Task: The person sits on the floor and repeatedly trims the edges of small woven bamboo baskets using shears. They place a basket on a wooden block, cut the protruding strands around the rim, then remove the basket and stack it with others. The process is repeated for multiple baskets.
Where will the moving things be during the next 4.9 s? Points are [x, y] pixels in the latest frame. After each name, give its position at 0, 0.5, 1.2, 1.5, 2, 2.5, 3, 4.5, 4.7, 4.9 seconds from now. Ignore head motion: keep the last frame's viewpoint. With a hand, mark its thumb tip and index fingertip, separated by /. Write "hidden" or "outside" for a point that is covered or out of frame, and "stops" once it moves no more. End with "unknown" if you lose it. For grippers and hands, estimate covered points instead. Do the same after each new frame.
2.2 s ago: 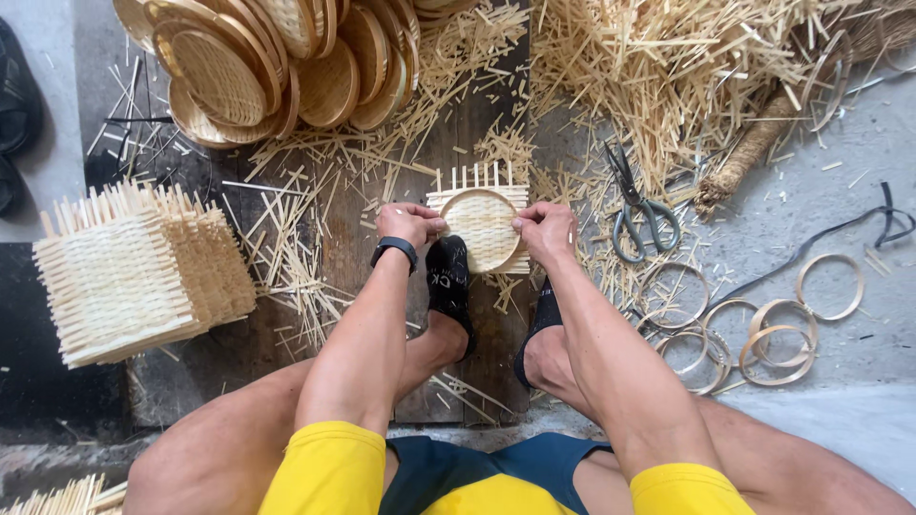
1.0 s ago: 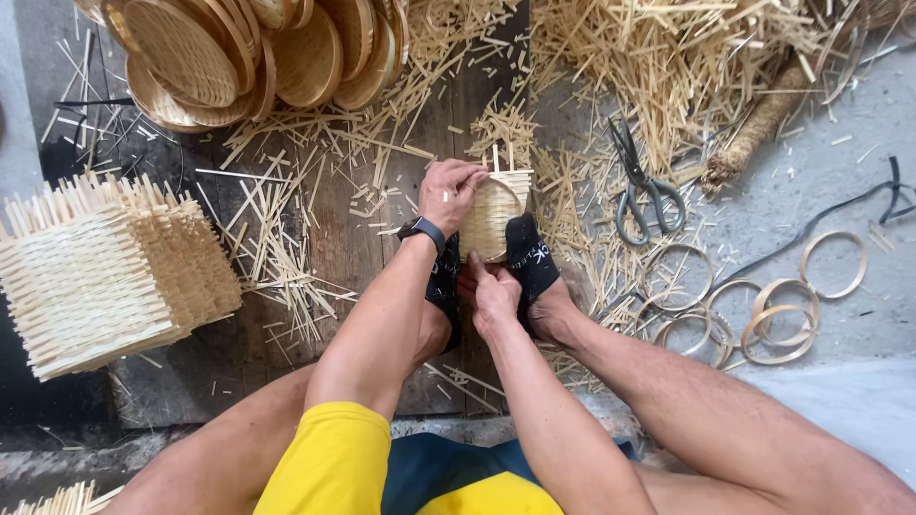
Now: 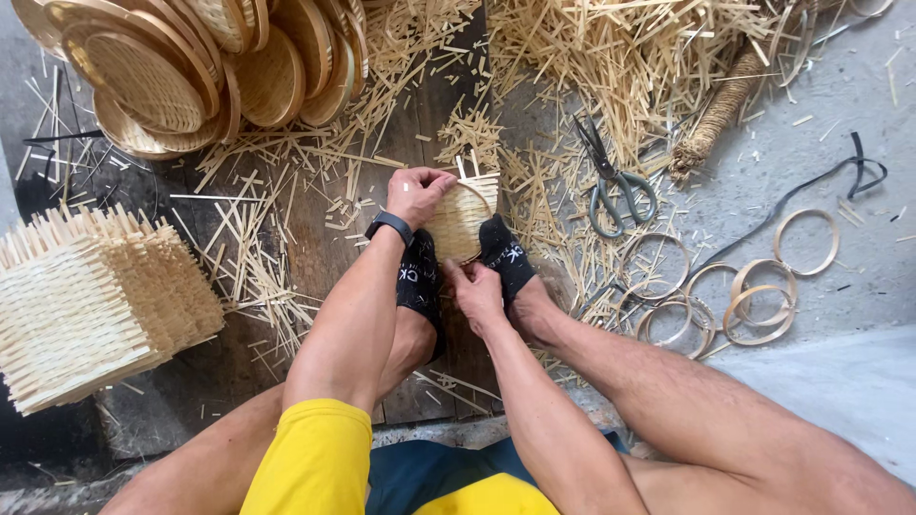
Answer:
large metal shears: [610, 175] [610, 175] [610, 175] [610, 175] [601, 171] [578, 209] [536, 198] [520, 182] [513, 184] [521, 186]
woven bamboo mat: [461, 219] [456, 215] [444, 220] [467, 201] hidden hidden hidden hidden hidden hidden
thin bamboo ring: [457, 223] [453, 222] [442, 219] [463, 199] [456, 208] [458, 204] [461, 202] [452, 202] [453, 205] [444, 201]
left hand: [454, 176]/[450, 174] [456, 171]/[452, 174] [454, 201]/[447, 172] [452, 229]/[471, 226] [474, 219]/[470, 172] [456, 231]/[479, 185] [474, 226]/[462, 181] [448, 221]/[458, 174] [453, 222]/[457, 174] [471, 215]/[425, 176]
right hand: [450, 262]/[450, 274] [454, 251]/[457, 271] [531, 156]/[535, 166] [699, 116]/[721, 126] [596, 209]/[623, 180] [564, 224]/[591, 224] [556, 203]/[569, 197] [537, 200]/[556, 176] [545, 193]/[552, 182] [546, 191]/[556, 184]

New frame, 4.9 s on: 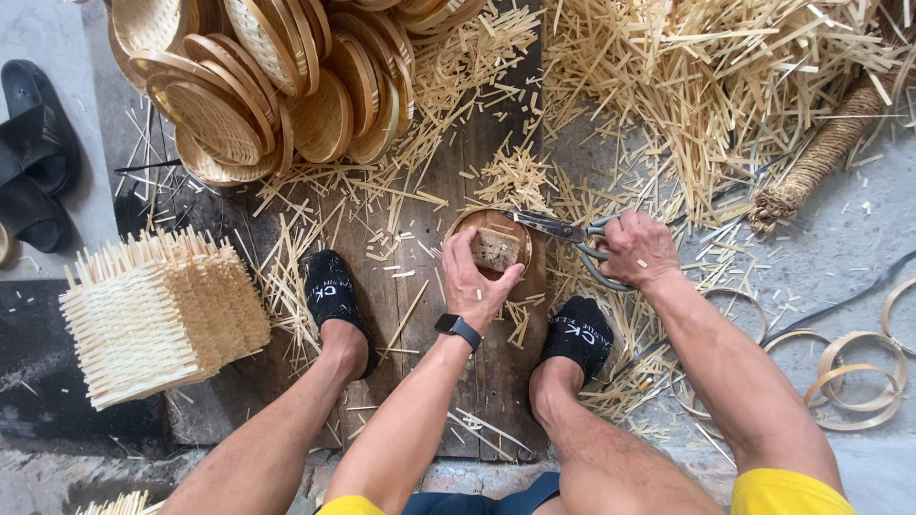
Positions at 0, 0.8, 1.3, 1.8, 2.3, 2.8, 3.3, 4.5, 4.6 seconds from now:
large metal shears: [577, 235] [561, 229] [562, 234] [562, 244] [567, 239] [562, 233] [631, 199] stops
thin bamboo ring: [490, 246] [491, 247] [495, 253] [495, 252] [493, 256] [494, 260] [507, 271] [518, 282] [520, 280]
round wooden mold with block base: [492, 248] [492, 248] [496, 254] [496, 254] [495, 258] [495, 262] [507, 272] [520, 278] [522, 276]
left hand: [516, 268]/[469, 225] [501, 281]/[491, 222] [503, 287]/[489, 224] [511, 284]/[478, 227] [493, 290]/[492, 229] [481, 294]/[504, 238] [479, 241]/[459, 220] [491, 255]/[487, 254] [480, 254]/[484, 256]
right hand: [606, 242]/[619, 234] [589, 233]/[599, 221] [594, 246]/[603, 233] [587, 260]/[600, 244] [600, 247]/[611, 240] [599, 242]/[611, 241] [580, 251]/[599, 231] [550, 271]/[552, 269] [549, 285]/[544, 284]

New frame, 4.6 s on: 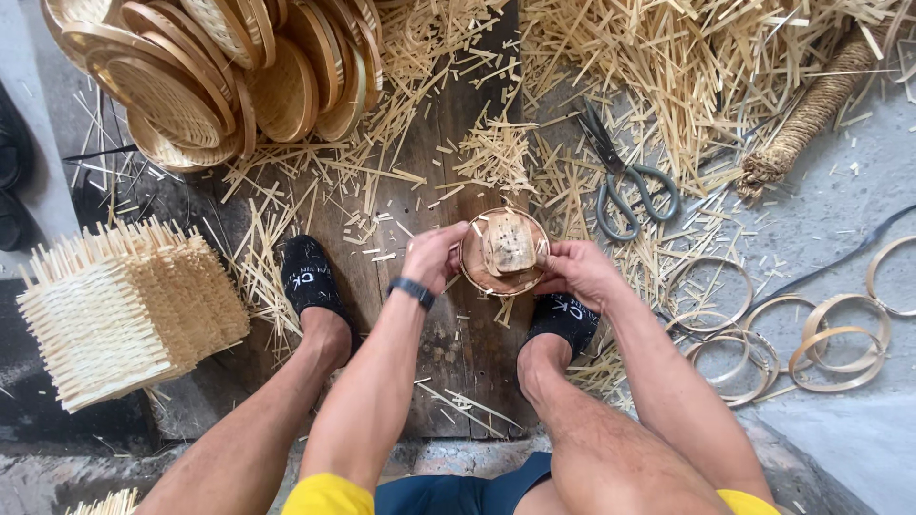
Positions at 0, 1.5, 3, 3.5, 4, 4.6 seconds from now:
thin bamboo ring: [505, 252] [510, 216] hidden hidden hidden hidden
round wooden mold with block base: [507, 248] [521, 244] [462, 227] [458, 233] [458, 233] hidden
woven bamboo mat: [89, 326] [89, 326] [78, 311] [63, 292] [382, 187] [464, 234]
left hand: [463, 227]/[468, 229] [498, 220]/[513, 214] [209, 235]/[88, 207] [90, 286]/[71, 270] [431, 214]/[431, 181] [435, 242]/[424, 234]
right hand: [535, 256]/[530, 255] [511, 256]/[535, 251] [508, 226]/[506, 207] [528, 224]/[518, 216] [568, 217]/[514, 215] [516, 223]/[513, 211]

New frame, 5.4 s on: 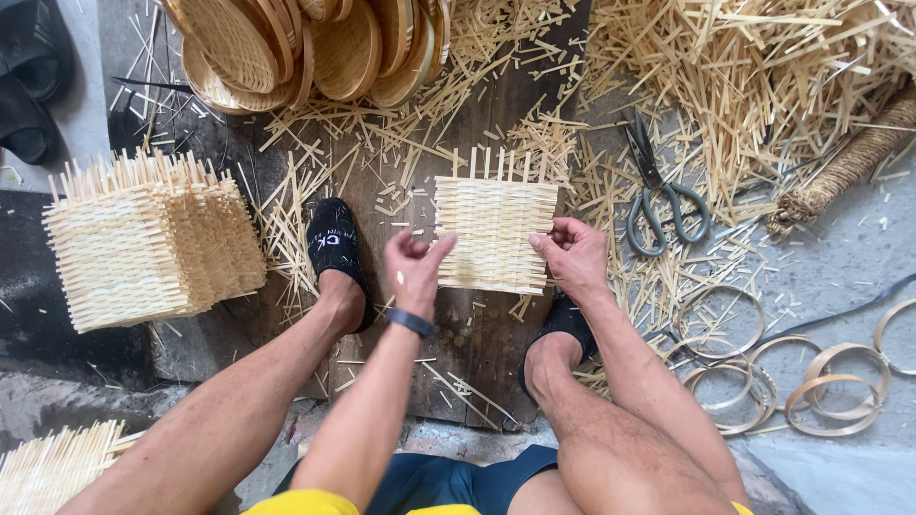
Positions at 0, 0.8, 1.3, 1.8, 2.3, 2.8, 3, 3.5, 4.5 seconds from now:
woven bamboo mat: [494, 232] [471, 240] [492, 242] stops
thin bamboo ring: hidden hidden hidden [542, 338] [517, 330] [546, 286] [542, 282] [511, 237] [489, 234]
left hand: [450, 241]/[412, 235] [466, 298]/[469, 291] [538, 330]/[538, 315] [522, 260]/[515, 271] [495, 211]/[498, 267] [520, 213]/[496, 237] [509, 198]/[484, 231] [462, 197]/[460, 192] [452, 221]/[444, 212]
right hand: [535, 239]/[540, 225] [641, 252]/[649, 245] [739, 282]/[741, 288] [550, 281]/[541, 285] [509, 281]/[512, 271] [599, 239]/[610, 273] [604, 232]/[597, 271] [576, 217]/[579, 208] [532, 230]/[538, 221]

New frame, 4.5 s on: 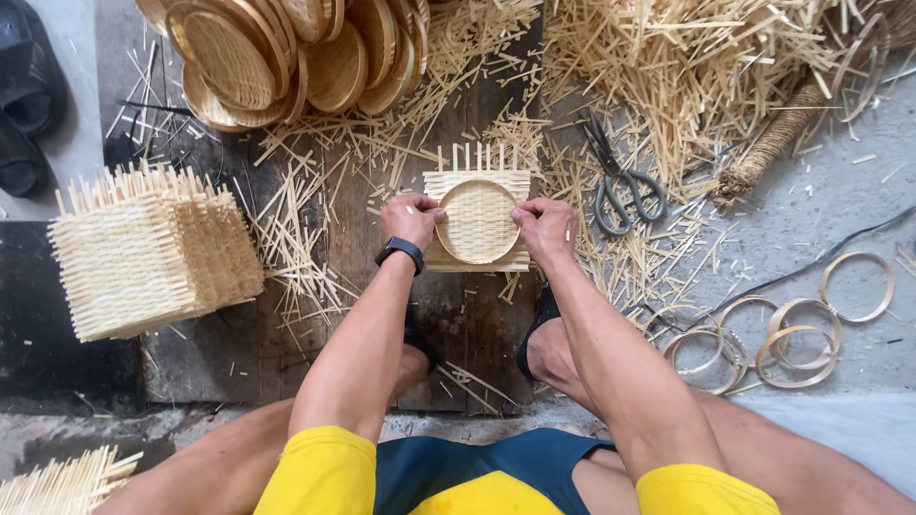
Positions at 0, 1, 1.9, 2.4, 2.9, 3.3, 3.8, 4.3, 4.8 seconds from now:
large metal shears: [615, 175] [615, 175] [615, 175] [615, 175] [615, 175] [615, 175] [615, 175] [608, 196] [575, 241]
round wooden mold with block base: hidden hidden hidden hidden hidden [488, 165] [476, 204] [491, 204] [512, 209]
woven bamboo mat: [477, 219] [477, 219] [484, 182] [484, 184] [477, 185] [499, 174] hidden hidden hidden
thin bamboo ring: [478, 222] [484, 224] [483, 194] [479, 196] [476, 196] [493, 174] [475, 205] [490, 204] [511, 208]
left hand: [443, 213]/[434, 206] [446, 208]/[441, 204] [486, 145]/[484, 148] [485, 147]/[478, 152] [483, 150]/[477, 159] [484, 195]/[490, 182] [503, 222]/[492, 185] [514, 216]/[504, 194] [526, 232]/[511, 192]
right hand: [516, 213]/[521, 206] [520, 211]/[523, 205] [482, 232]/[477, 248] [512, 207]/[511, 208] [510, 163]/[513, 171] [760, 130]/[770, 139] [614, 221]/[639, 200] [609, 240]/[623, 220] [562, 265]/[593, 261]

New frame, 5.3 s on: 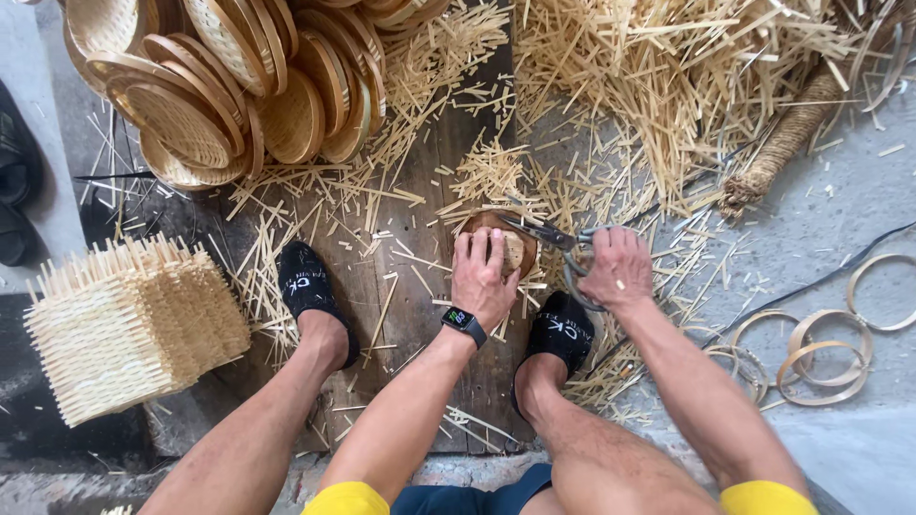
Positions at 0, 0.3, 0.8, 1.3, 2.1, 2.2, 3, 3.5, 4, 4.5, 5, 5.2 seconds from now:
large metal shears: [567, 245] [578, 237] [571, 231] [555, 225] [562, 231] [567, 230] [556, 225] [561, 226] [573, 221] [559, 229] [618, 205] [618, 205]
round wooden mold with block base: [498, 248] [495, 248] [479, 242] [481, 242] [470, 238] [472, 239] [474, 238] [478, 244] [481, 244] [483, 253] [489, 270] [489, 270]
thin bamboo ring: [498, 246] [495, 246] [479, 242] [481, 241] [469, 238] [472, 239] [474, 236] [478, 241] [481, 243] [484, 251] [485, 260] [489, 264]
left hand: [513, 275]/[496, 230] [501, 280]/[501, 232] [500, 274]/[499, 237] [499, 263]/[474, 223] [487, 258]/[461, 217] [496, 253]/[459, 222] [489, 267]/[487, 228] [495, 270]/[471, 216] [484, 274]/[493, 224] [484, 284]/[507, 244] [484, 231]/[480, 213] [492, 239]/[490, 221]
right hand: [590, 261]/[602, 247] [596, 250]/[616, 236] [584, 245]/[605, 230] [582, 239]/[595, 226] [590, 235]/[600, 229] [585, 242]/[604, 228] [580, 228]/[593, 222] [586, 233]/[596, 224] [594, 234]/[613, 227] [588, 236]/[601, 234] [530, 262]/[535, 247] [520, 259]/[522, 256]

